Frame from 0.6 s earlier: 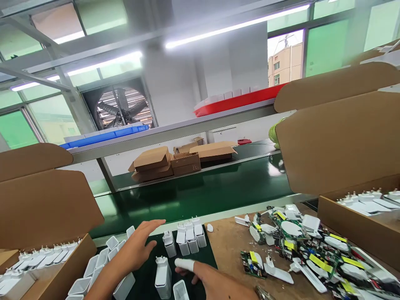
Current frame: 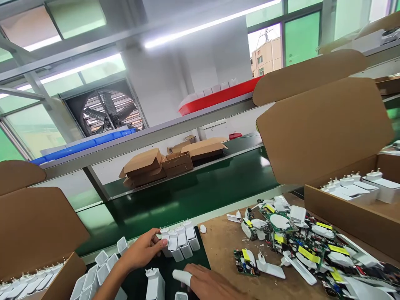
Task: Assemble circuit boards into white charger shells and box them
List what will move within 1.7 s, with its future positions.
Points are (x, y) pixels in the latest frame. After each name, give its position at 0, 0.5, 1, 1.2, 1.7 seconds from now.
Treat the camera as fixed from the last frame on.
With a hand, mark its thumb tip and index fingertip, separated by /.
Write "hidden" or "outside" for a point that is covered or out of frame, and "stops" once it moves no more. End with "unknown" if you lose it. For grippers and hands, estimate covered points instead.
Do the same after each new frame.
white charger with plug cap: (155, 285) (154, 267) (166, 246) (164, 252) (166, 248)
left hand: (164, 239)/(164, 241) (154, 284)/(152, 227) (176, 254)/(172, 232) (174, 257)/(171, 234) (176, 258)/(174, 234)
right hand: outside/(178, 284) (180, 290)/(174, 279) outside/(187, 293) outside outside/(183, 297)

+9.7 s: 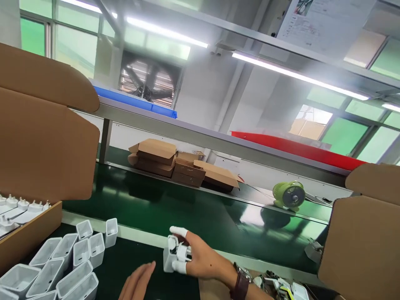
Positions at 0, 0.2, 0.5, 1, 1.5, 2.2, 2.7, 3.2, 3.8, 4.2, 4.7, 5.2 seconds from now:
white charger with plug cap: (172, 254) (153, 278) (153, 276) (155, 278) (156, 276) (153, 268) stops
circuit board with yellow transformer and plug cap: hidden hidden hidden outside outside outside (195, 299) outside outside outside outside outside
right hand: (176, 269)/(169, 231) outside/(154, 262) (178, 286)/(170, 277) (184, 285)/(153, 284) (181, 288)/(168, 255) outside/(181, 283) outside/(189, 278) outside outside outside/(190, 298) outside outside

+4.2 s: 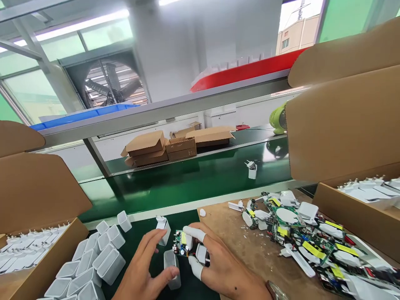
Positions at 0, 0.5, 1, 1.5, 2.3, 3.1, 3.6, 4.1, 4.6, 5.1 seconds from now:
white charger shell: (172, 269) (171, 263) (172, 268) (172, 270) (173, 272) (168, 271) (182, 259) (179, 262) (177, 267) (180, 259)
circuit board with yellow transformer and plug cap: (184, 243) (171, 251) (176, 260) (177, 262) (174, 261) hidden hidden hidden hidden hidden
left hand: (172, 267)/(168, 233) (167, 271)/(163, 236) (163, 273)/(163, 236) (163, 276)/(164, 237) (166, 279)/(166, 239) (158, 271)/(165, 247) (170, 243)/(173, 247) (153, 245)/(159, 238) (158, 253)/(165, 249) (175, 277)/(167, 239)
right hand: (197, 262)/(180, 233) (198, 273)/(172, 245) (202, 283)/(178, 257) (201, 286)/(182, 266) (199, 289)/(180, 276) (190, 276)/(174, 269) (204, 286)/(179, 250) (194, 274)/(169, 264) (194, 282)/(171, 266) (182, 260)/(176, 251)

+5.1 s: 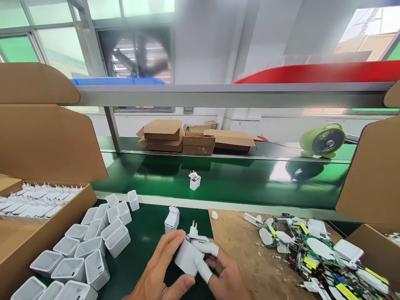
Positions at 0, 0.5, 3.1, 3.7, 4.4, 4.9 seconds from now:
white charger shell: (189, 257) (187, 260) (206, 216) stops
white charger with plug cap: (195, 181) (195, 181) (196, 228) (183, 285) (188, 285) (189, 285)
left hand: (187, 278)/(184, 236) (189, 266)/(189, 262) (180, 222)/(177, 210) (176, 272)/(173, 268) (185, 271)/(184, 267) outside/(180, 265)
right hand: (195, 261)/(188, 250) (195, 278)/(192, 245) (196, 261)/(194, 232) outside/(177, 241) outside/(176, 258) outside/(178, 244)

